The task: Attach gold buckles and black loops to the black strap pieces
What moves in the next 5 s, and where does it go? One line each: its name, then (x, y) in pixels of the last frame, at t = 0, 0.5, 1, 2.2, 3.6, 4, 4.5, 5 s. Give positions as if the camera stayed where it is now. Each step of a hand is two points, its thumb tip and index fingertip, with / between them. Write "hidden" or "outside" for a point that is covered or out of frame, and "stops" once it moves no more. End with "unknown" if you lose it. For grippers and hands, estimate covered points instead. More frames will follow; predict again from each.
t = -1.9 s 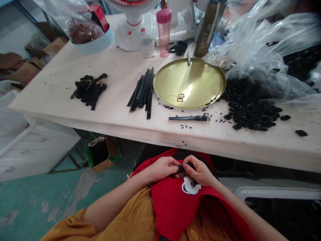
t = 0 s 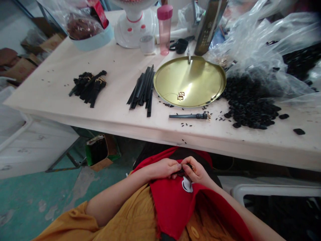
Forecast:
left hand: (184, 168)/(178, 176) (181, 168)/(176, 170) (180, 171)/(176, 173) (182, 175)/(176, 176) (182, 177)/(179, 176) (182, 175)/(177, 176) (183, 176)/(179, 178) (183, 173)/(179, 176)
right hand: (184, 165)/(184, 166) (185, 168)/(183, 168) (184, 171)/(183, 171) (185, 173)/(184, 174) (185, 170)/(185, 174) (185, 170)/(186, 174) (187, 172)/(186, 176) (185, 169)/(186, 173)

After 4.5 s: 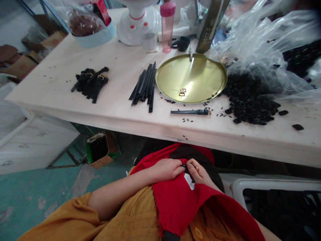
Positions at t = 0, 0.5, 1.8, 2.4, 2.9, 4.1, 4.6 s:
black strap with gold buckle: (185, 166) (184, 165) (189, 105) stops
black strap piece: hidden hidden hidden (145, 79) (191, 128) (181, 144) (177, 131)
small black loop: hidden hidden hidden hidden hidden (211, 122) (203, 151)
left hand: (184, 169)/(179, 172) (184, 167)/(179, 169) (148, 87)/(142, 90) (145, 87)/(141, 91) (186, 136)/(185, 138) (193, 123)/(201, 125) (161, 104)/(161, 99)
right hand: (187, 165)/(187, 170) (186, 163)/(186, 167) (207, 111)/(212, 101) (203, 121)/(199, 116) (204, 118)/(204, 123) (213, 121)/(208, 118) (199, 152)/(202, 149)

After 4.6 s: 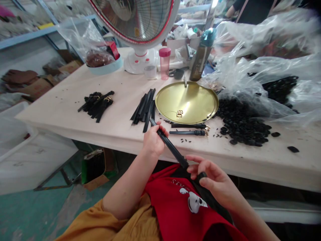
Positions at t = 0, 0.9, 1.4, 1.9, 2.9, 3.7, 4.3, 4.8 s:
black strap piece: (176, 154) (182, 160) (186, 155) (187, 162) (163, 125) (166, 135) (177, 132) (182, 143)
gold buckle: (179, 116) (179, 116) (179, 116) (179, 116) (177, 116) (178, 126) (186, 132) (188, 137)
small black loop: (202, 177) (197, 156) (193, 154) (191, 161) hidden hidden hidden hidden
left hand: (160, 127)/(160, 122) (177, 160)/(177, 155) (187, 156)/(186, 163) (188, 166)/(191, 169) (164, 126)/(165, 130) (180, 125)/(176, 128) (178, 135)/(178, 140) (180, 146)/(182, 150)
right hand: (197, 178)/(201, 175) (200, 155)/(199, 156) (196, 153)/(196, 157) (193, 161)/(193, 159) (179, 116)/(179, 119) (181, 129)/(179, 130) (188, 133)/(188, 130) (190, 137)/(188, 134)

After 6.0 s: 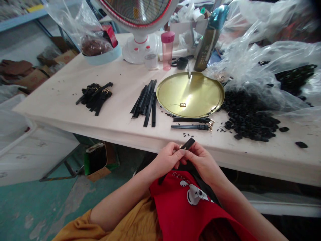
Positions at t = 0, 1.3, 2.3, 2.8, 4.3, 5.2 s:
black strap piece: (180, 153) (184, 136) (194, 141) (192, 147) (187, 162) (185, 173)
gold buckle: (181, 147) hidden hidden hidden hidden (196, 172)
small black loop: hidden (228, 118) (215, 130) (200, 143) hidden hidden
left hand: (185, 150)/(182, 153) (188, 137)/(188, 142) (200, 141)/(199, 145) (194, 148)/(194, 154) (187, 167)/(187, 163) (185, 176)/(185, 172)
right hand: (184, 151)/(185, 150) (224, 125)/(222, 126) (212, 134)/(217, 135) (202, 141)/(202, 142) (193, 157)/(198, 162) (185, 171)/(189, 171)

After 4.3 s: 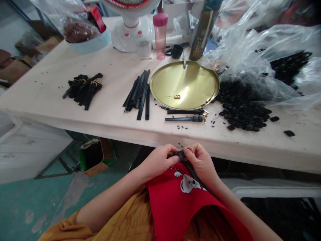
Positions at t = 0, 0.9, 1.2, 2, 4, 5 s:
black strap piece: (179, 155) (178, 165) (177, 167) (177, 170) hidden hidden
left hand: (179, 159)/(180, 155) (177, 167)/(178, 164) (176, 169)/(175, 172) (179, 176)/(173, 180) (101, 87)/(95, 81) (141, 100)/(138, 104)
right hand: (185, 149)/(190, 154) (178, 163)/(181, 163) (179, 163)/(181, 164) (180, 165)/(179, 166) (200, 122)/(201, 118) (203, 120)/(201, 118)

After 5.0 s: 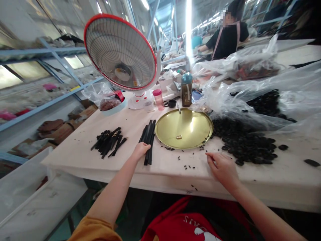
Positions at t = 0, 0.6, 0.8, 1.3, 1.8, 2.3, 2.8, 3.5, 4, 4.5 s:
black strap piece: (147, 149) (187, 203) (188, 203) (185, 175) (180, 187) (182, 187) (197, 169) (199, 183) (169, 150) (168, 150)
gold buckle: (179, 137) (179, 137) (179, 137) (179, 137) (179, 137) (179, 137) (179, 137) (179, 137) (179, 136) (181, 145)
small black loop: hidden hidden hidden hidden (236, 161) (224, 162) (213, 167) (208, 175) hidden hidden
left hand: (151, 145)/(148, 148) (191, 200)/(183, 201) (190, 204)/(184, 203) (179, 159)/(179, 162) (195, 170)/(195, 173) (193, 173)/(194, 173) (198, 168)/(200, 177) (200, 185)/(206, 184) (169, 150)/(172, 154) (170, 153)/(172, 156)
right hand: (208, 158)/(206, 155) (209, 164)/(209, 163) (207, 173)/(207, 172) (206, 204)/(209, 206) (237, 163)/(241, 165) (224, 161)/(221, 158) (215, 165)/(214, 166) (206, 175)/(207, 175) (180, 138)/(180, 137) (176, 142)/(178, 143)

